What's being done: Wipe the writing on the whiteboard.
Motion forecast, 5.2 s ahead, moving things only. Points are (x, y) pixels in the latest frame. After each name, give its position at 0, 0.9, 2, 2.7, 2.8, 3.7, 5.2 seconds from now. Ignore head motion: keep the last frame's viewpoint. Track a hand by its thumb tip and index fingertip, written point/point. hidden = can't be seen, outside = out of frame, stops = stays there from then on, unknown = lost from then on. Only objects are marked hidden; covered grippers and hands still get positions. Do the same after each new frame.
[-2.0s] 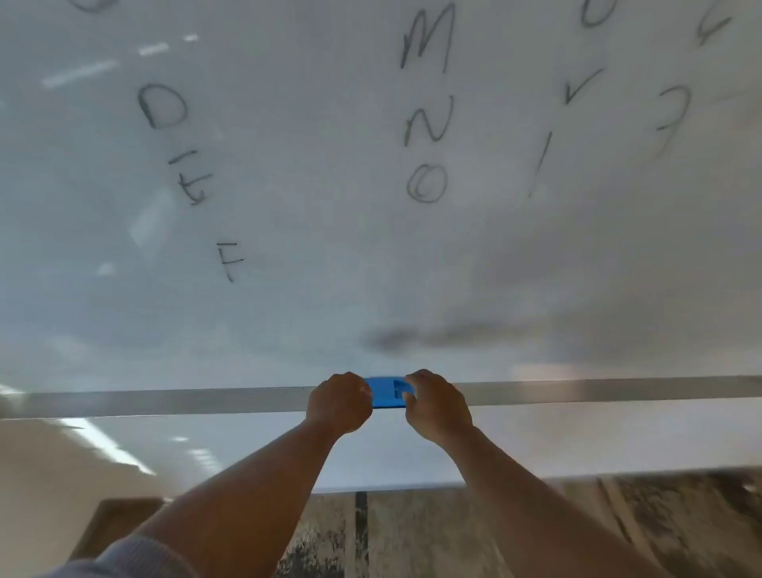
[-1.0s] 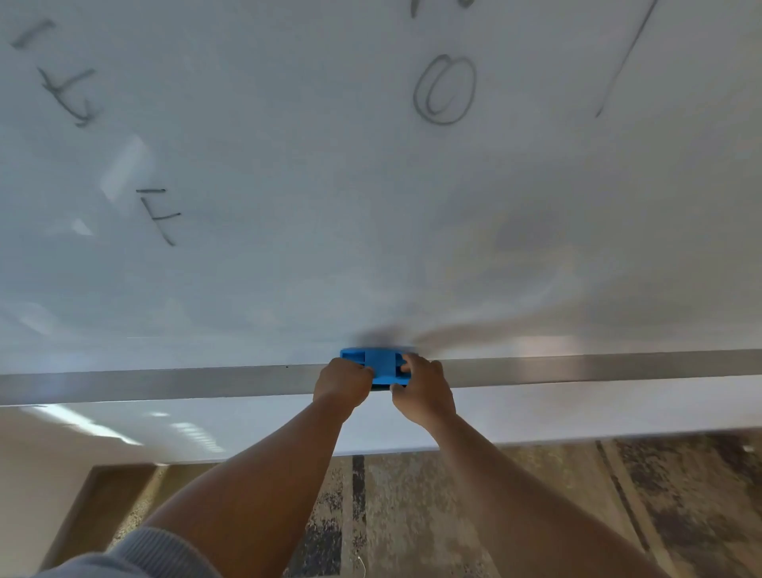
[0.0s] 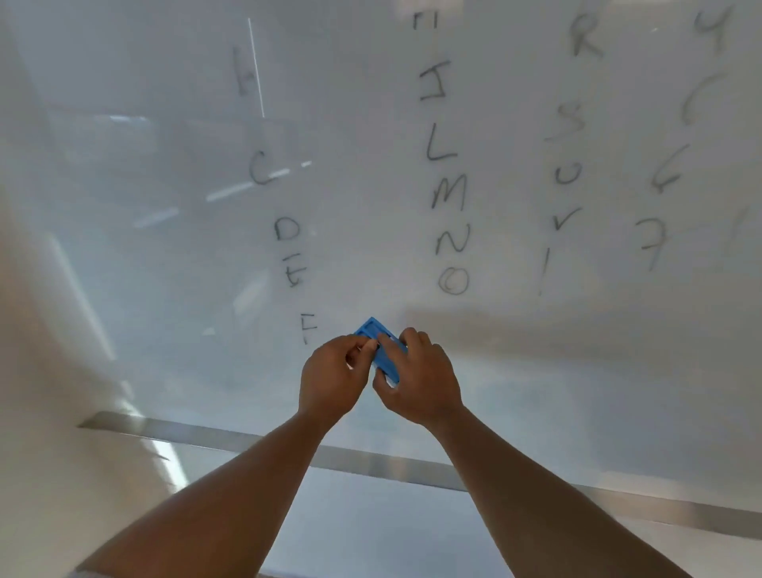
blue whiteboard eraser: (383, 349) (233, 36) (247, 21) (268, 37) (254, 21) (256, 151) (300, 164)
left hand: (371, 343)/(372, 354) (187, 42)/(177, 8) (197, 71)/(174, 24) (197, 83)/(175, 37) (198, 85)/(178, 39) (209, 117)/(188, 73) (230, 182)/(213, 144)
right hand: (375, 372)/(384, 339) (230, 63)/(240, 17) (236, 42)/(259, 12) (251, 53)/(279, 31) (236, 40)/(266, 17) (242, 164)/(264, 140) (284, 170)/(312, 152)

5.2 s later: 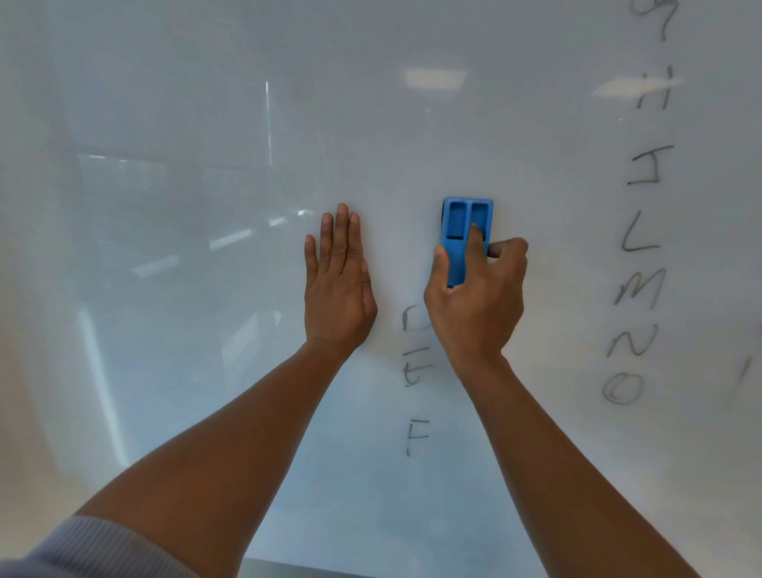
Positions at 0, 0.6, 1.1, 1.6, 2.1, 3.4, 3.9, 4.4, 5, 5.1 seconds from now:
blue whiteboard eraser: (464, 245) (456, 302) (432, 359) (409, 374) (463, 368) (429, 428) (433, 427) (425, 447) (428, 456) (428, 469)
left hand: (355, 259)/(344, 213) (358, 266)/(346, 224) (362, 276)/(348, 234) (365, 283)/(349, 243) (374, 321)/(358, 281) (370, 321)/(358, 282) (366, 323)/(356, 283) (365, 325)/(355, 287) stops
right hand: (445, 252)/(479, 231) (436, 311)/(466, 289) (416, 368)/(445, 342) (392, 383)/(419, 356) (442, 373)/(471, 355) (422, 448)/(411, 423) (427, 447)/(414, 423) (421, 466)/(409, 447) (424, 472)/(412, 456) (427, 492)/(416, 475)

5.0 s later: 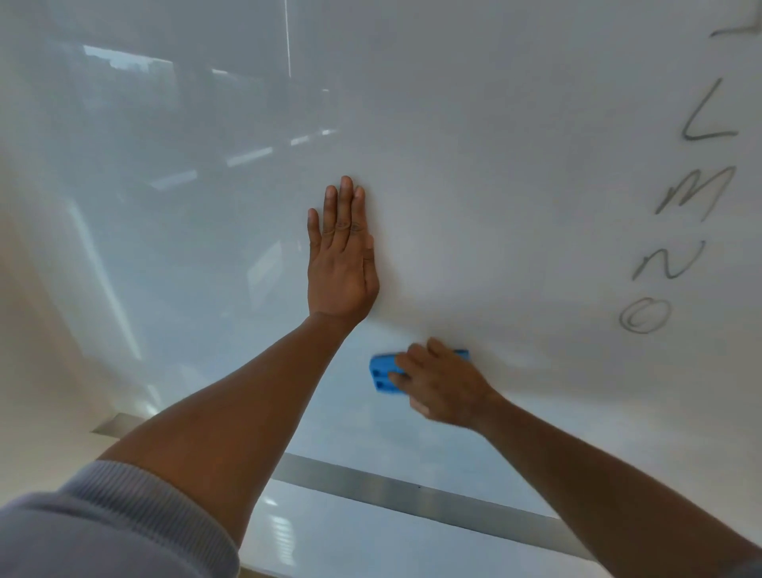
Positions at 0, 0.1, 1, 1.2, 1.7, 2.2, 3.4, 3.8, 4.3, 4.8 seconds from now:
blue whiteboard eraser: (419, 372) (419, 385) (442, 61) (414, 150) outside outside outside outside outside outside
left hand: (358, 235)/(347, 190) (356, 236)/(347, 191) (356, 232)/(350, 183) (344, 177)/(337, 124) (349, 144)/(339, 86) (450, 41)/outside outside outside outside (624, 17)/outside
right hand: (414, 387)/(402, 371) (416, 405)/(406, 389) (438, 92)/(444, 47) (407, 170)/(404, 129) outside outside outside outside outside outside

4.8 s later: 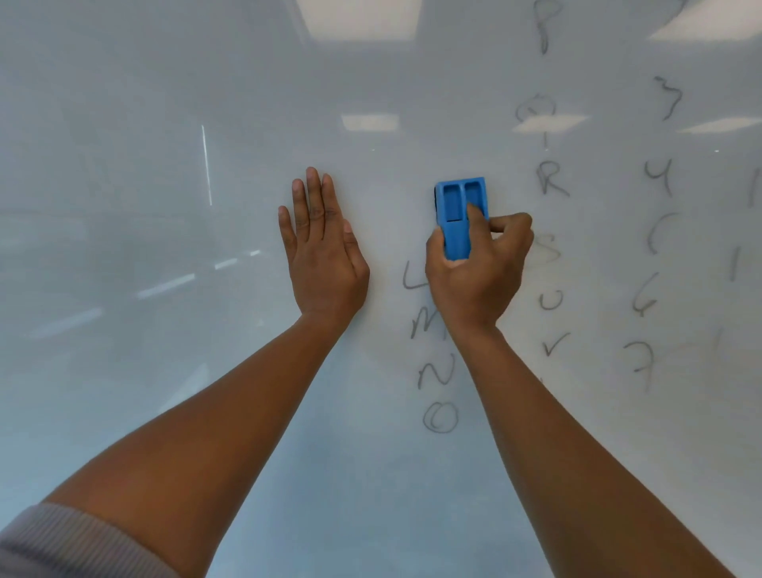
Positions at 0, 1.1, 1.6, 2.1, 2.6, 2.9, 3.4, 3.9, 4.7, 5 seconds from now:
blue whiteboard eraser: (464, 223) (481, 310) (484, 377) (462, 420) (432, 435) (496, 396) (544, 395) (590, 391) (540, 390) (581, 408)
left hand: (336, 222)/(315, 179) (336, 235)/(317, 194) (352, 285)/(337, 245) (358, 306)/(342, 267) (365, 309)/(345, 270) (376, 309)/(355, 272) (433, 304)/(419, 262) (495, 301)/(486, 259) stops
right hand: (438, 232)/(470, 207) (459, 319)/(487, 293) (465, 386)/(486, 360) (453, 434)/(461, 408) (431, 456)/(428, 426) (485, 409)/(496, 382) (528, 406)/(543, 378) (566, 396)/(593, 375) (523, 400)/(546, 376) (555, 410)/(585, 394)

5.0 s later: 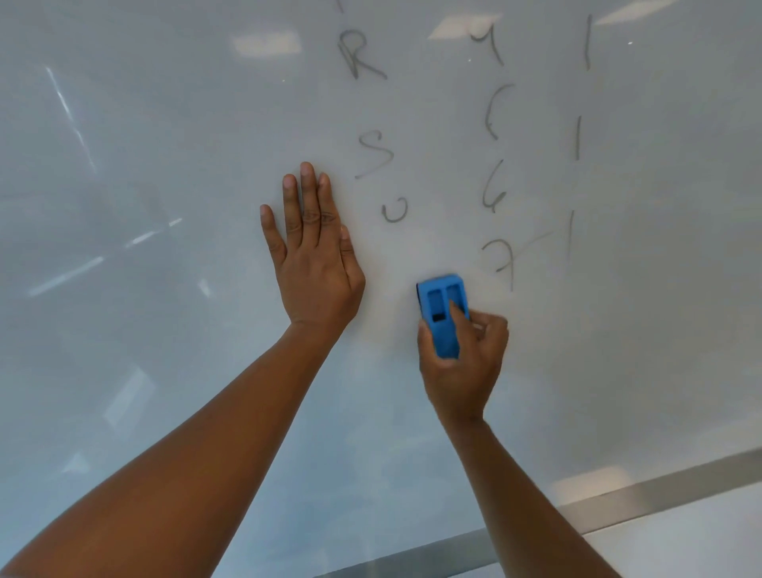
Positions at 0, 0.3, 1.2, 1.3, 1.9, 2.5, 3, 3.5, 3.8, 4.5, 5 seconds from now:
blue whiteboard eraser: (446, 319) (401, 266) (383, 144) (360, 164) (365, 136) (403, 36) outside outside outside outside outside
left hand: (331, 225)/(310, 175) (334, 225)/(310, 171) (307, 159)/(285, 95) (303, 158)/(281, 95) (303, 150)/(279, 86) (280, 63)/outside (281, 65)/outside (273, 16)/outside (279, 19)/outside (277, 21)/outside outside
right hand: (424, 326)/(450, 304) (382, 278)/(410, 246) (356, 158)/(394, 126) (337, 182)/(367, 147) (342, 153)/(371, 117) (380, 63)/(409, 23) (332, 21)/outside outside outside outside outside

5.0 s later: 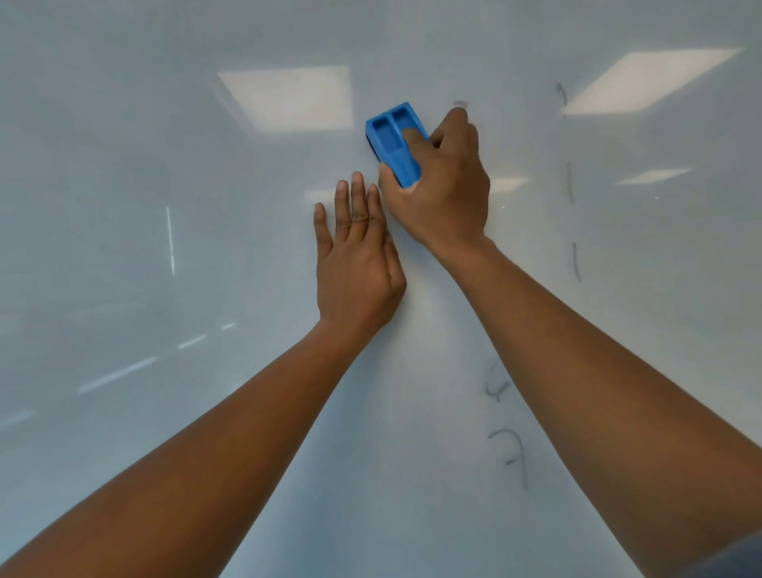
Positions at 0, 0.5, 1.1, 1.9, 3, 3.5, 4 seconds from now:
blue whiteboard eraser: (402, 147) (442, 119) (441, 167) (515, 278) (512, 432) (510, 457) (534, 456)
left hand: (380, 230)/(364, 182) (406, 230)/(388, 183) (408, 238)/(389, 190) (409, 258)/(389, 210) (416, 307)/(401, 261) (419, 316)/(402, 272) (419, 319)/(402, 275)
right hand: (385, 166)/(410, 142) (421, 134)/(452, 113) (420, 183)/(448, 166) (488, 287)/(519, 263) (488, 442)/(516, 409) (491, 468)/(516, 436) (514, 467)/(538, 436)

